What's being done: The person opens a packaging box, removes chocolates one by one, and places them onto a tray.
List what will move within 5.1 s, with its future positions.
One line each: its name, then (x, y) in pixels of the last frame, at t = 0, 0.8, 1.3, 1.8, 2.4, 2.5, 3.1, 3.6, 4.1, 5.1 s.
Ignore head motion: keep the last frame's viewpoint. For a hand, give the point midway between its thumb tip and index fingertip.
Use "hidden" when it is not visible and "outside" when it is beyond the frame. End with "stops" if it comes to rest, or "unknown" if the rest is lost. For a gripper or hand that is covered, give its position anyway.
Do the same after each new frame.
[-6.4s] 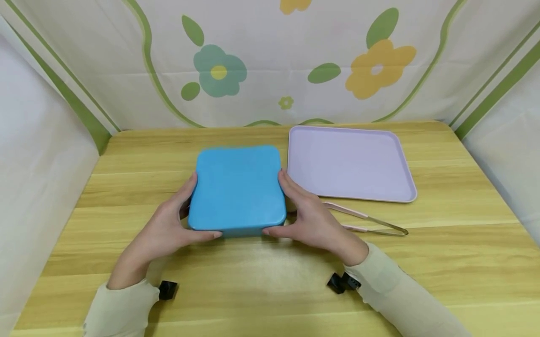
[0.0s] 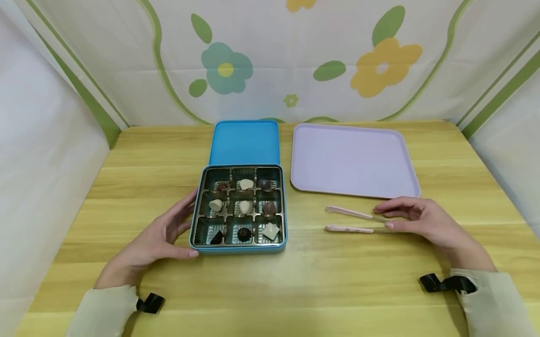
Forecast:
pink-tipped metal tongs: (370, 223) (370, 223) (371, 224) (370, 225) (369, 225) (369, 225) (368, 225) (345, 204) (320, 176) (296, 173)
right hand: (385, 217) (378, 228) (373, 230) (370, 230) (369, 230) (369, 229) (367, 229) (347, 209) (321, 180) (296, 174)

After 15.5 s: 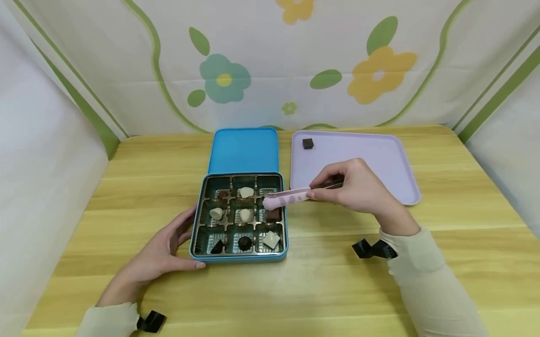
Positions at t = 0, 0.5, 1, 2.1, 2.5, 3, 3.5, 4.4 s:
pink-tipped metal tongs: (309, 192) (313, 192) (327, 180) (345, 164) (347, 163) (347, 160) (341, 161) (327, 176)
brown milk chocolate square: (273, 214) (273, 210) (284, 194) (310, 163) stops
right hand: (310, 196) (315, 192) (331, 180) (348, 164) (352, 164) (351, 159) (344, 161) (330, 179)

